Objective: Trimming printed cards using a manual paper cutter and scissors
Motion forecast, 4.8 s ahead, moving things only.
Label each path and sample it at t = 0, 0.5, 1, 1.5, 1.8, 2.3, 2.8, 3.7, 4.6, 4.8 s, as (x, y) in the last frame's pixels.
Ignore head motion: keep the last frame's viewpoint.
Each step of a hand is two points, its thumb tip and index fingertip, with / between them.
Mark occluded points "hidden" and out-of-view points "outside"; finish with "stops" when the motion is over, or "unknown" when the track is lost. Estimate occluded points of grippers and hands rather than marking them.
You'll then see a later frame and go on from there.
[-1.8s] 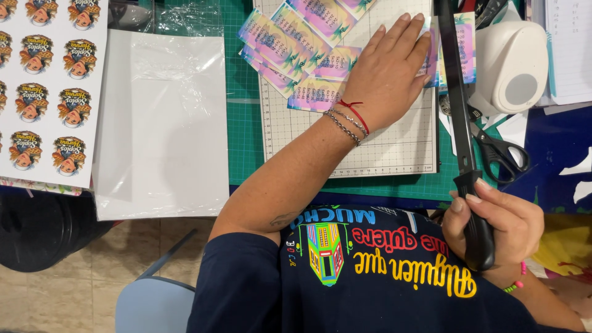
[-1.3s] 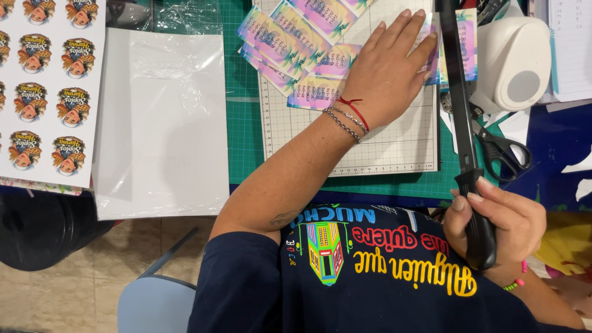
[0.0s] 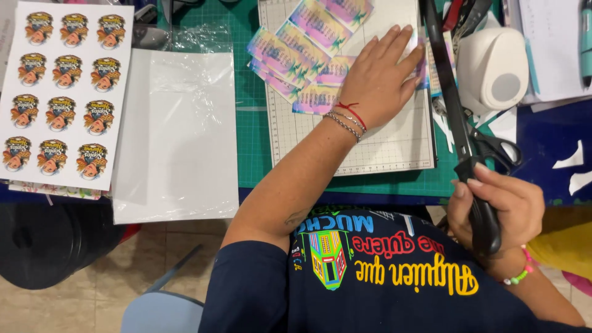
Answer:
black paper cutter blade arm: (468, 165) (465, 165) (461, 165) (461, 167) (460, 166) (456, 167) (452, 171) stops
pastel palm-print card: (417, 61) (419, 60) (417, 60) (416, 62) (417, 61) (415, 61) (418, 59) (412, 148) (469, 188) (445, 193)
pastel palm-print card: (444, 61) (444, 61) (444, 61) (444, 61) (444, 61) (444, 61) (444, 61) (444, 61) (487, 104) (447, 146)
left hand: (416, 77)/(422, 46) (416, 78)/(422, 47) (417, 77)/(422, 48) (415, 77)/(421, 47) (415, 76)/(421, 47) (413, 78)/(419, 47) (417, 76)/(420, 47) (383, 193)/(404, 147) (416, 150)/(421, 143) (428, 161)/(428, 159)
right hand: (463, 181)/(477, 189) (460, 181)/(472, 189) (456, 181)/(470, 190) (456, 182)/(469, 190) (457, 183)/(470, 189) (453, 185)/(465, 191) (438, 187)/(454, 192) (452, 123)/(459, 84) (504, 111)/(518, 113) (456, 149)/(445, 139)

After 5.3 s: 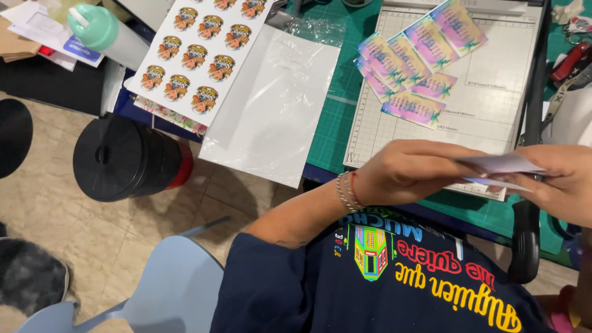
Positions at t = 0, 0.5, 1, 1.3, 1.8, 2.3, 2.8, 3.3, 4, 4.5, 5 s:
black paper cutter blade arm: (526, 205) (526, 205) (526, 205) (526, 205) (526, 205) (526, 205) (526, 205) (526, 205) hidden hidden outside
pastel palm-print card: (488, 181) (313, 93) (312, 99) stops
pastel palm-print card: (501, 164) (314, 89) (314, 95) stops
pastel palm-print card: (385, 63) (385, 63) (382, 54) (372, 56) (335, 59) (313, 74) (305, 89) stops
pastel palm-print card: (433, 85) (433, 85) (433, 85) (433, 85) (433, 85) (433, 85) (427, 101) (445, 110) (439, 104) (445, 107) (480, 112)
pastel palm-print card: (413, 109) (413, 109) (413, 109) (413, 109) (413, 109) (413, 109) (416, 127) (446, 140) (457, 146) (464, 151) (508, 114)
left hand: (458, 183)/(475, 172) (332, 139)/(323, 114) (378, 51)/(363, 31) (365, 52)/(354, 38) (319, 57)/(307, 41) (303, 76)/(292, 52) (400, 154)/(406, 120) (419, 180)/(429, 133) (515, 121)/(518, 88) (567, 79)/(591, 83) (481, 129)/(499, 94)
right hand: (500, 179)/(486, 174) (467, 140)/(460, 106) (498, 150)/(499, 119) (487, 149)/(486, 117) (482, 150)/(479, 121) (470, 149)/(469, 117) (443, 187)/(425, 141) (487, 176)/(476, 137) unknown

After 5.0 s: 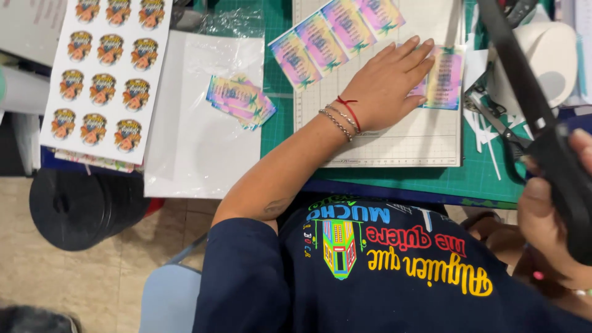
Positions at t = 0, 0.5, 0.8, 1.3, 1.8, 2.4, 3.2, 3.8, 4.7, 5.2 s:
black paper cutter blade arm: (549, 139) (517, 157) (509, 160) (492, 169) (489, 169) (489, 169) (478, 172) (542, 143) (566, 128) (573, 130)
pastel palm-print card: (418, 81) (413, 51) (414, 48) (417, 45) (415, 44) (417, 44) (416, 44) (415, 50) (413, 61) (413, 61)
pastel palm-print card: (445, 79) (454, 73) (458, 68) (457, 69) (456, 68) (457, 69) (457, 69) (458, 70) (447, 63) (445, 51)
left hand: (423, 98)/(433, 58) (454, 97)/(457, 49) (458, 93)/(460, 44) (455, 89)/(459, 44) (455, 89)/(459, 44) (456, 89)/(459, 44) (457, 90)/(459, 44) (454, 81)/(461, 46) (448, 101)/(458, 86) (490, 20)/(495, 22)
right hand: (535, 183)/(581, 143) (509, 182)/(532, 176) (496, 178)/(511, 182) (477, 187)/(489, 189) (474, 189)/(488, 190) (473, 187)/(488, 189) (462, 188)/(475, 192) (529, 166)/(557, 166) (553, 146)/(579, 135) (562, 145)/(581, 140)

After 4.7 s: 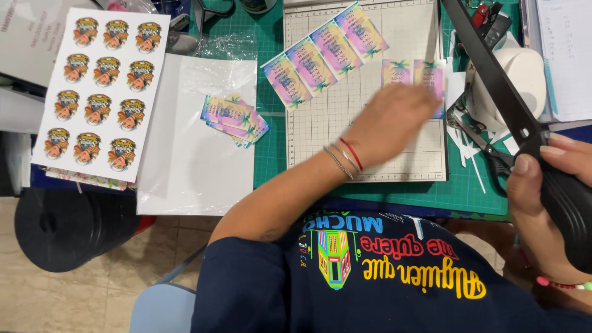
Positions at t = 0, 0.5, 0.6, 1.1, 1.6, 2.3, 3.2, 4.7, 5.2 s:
black paper cutter blade arm: (536, 146) (542, 147) (542, 148) (532, 150) (491, 175) (477, 180) (473, 181) stops
pastel palm-print card: (396, 80) (396, 80) (396, 80) (406, 92) (433, 80) stops
pastel palm-print card: (429, 83) (427, 73) (427, 70) (431, 88) (460, 74) (465, 73) stops
left hand: (431, 119)/(440, 105) (466, 45)/(471, 47) (465, 49)/(501, 55) (413, 105)/(419, 72) (437, 95)/(440, 61) stops
right hand: (528, 162)/(550, 152) (535, 161)/(552, 156) (535, 160)/(550, 156) (526, 163)/(544, 163) (486, 178)/(499, 190) (470, 185)/(485, 199) (465, 186)/(483, 200) stops

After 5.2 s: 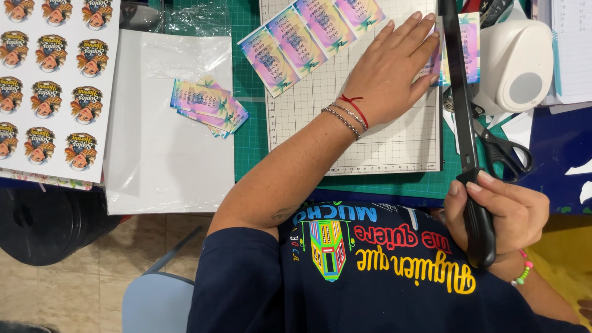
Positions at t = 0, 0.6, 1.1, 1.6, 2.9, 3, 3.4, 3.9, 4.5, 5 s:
black paper cutter blade arm: (469, 174) (470, 174) (457, 178) (474, 172) (471, 175) (470, 175) (469, 175) (452, 178) (474, 172) (474, 173)
pastel palm-print card: (465, 49) (465, 49) (463, 53) (463, 61) stops
right hand: (460, 179)/(478, 193) (460, 179)/(478, 194) (443, 184)/(457, 194) (464, 180)/(479, 193) (458, 179)/(478, 195) (458, 179)/(477, 195) (457, 179)/(475, 196) (437, 182)/(455, 194) (462, 178)/(479, 192) (461, 178)/(482, 195)

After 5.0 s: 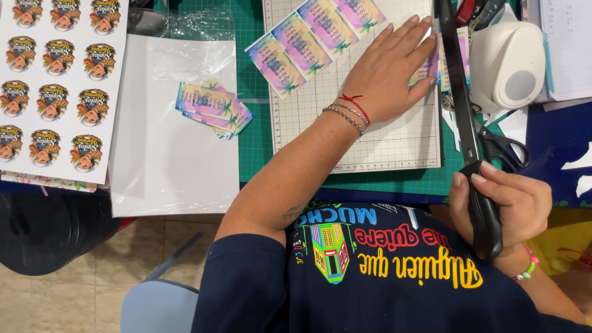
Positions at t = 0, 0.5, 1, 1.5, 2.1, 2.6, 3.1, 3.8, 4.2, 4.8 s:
black paper cutter blade arm: (473, 166) (471, 167) (469, 168) (468, 167) (458, 172) (473, 165) (482, 164) (467, 169) (460, 171) (459, 171)
left hand: (434, 77)/(436, 37) (434, 77)/(436, 37) (436, 76)/(436, 37) (433, 76)/(435, 38) (433, 77)/(435, 38) (433, 76)/(436, 40) (434, 77)/(447, 61) (436, 77)/(437, 36) (435, 77)/(436, 39) (434, 78)/(434, 40)
right hand: (461, 171)/(481, 187) (459, 171)/(480, 187) (457, 171)/(479, 187) (456, 172)/(476, 187) (448, 177)/(466, 189) (460, 171)/(477, 185) (468, 167)/(489, 183) (455, 173)/(475, 187) (449, 176)/(465, 188) (447, 178)/(465, 188)

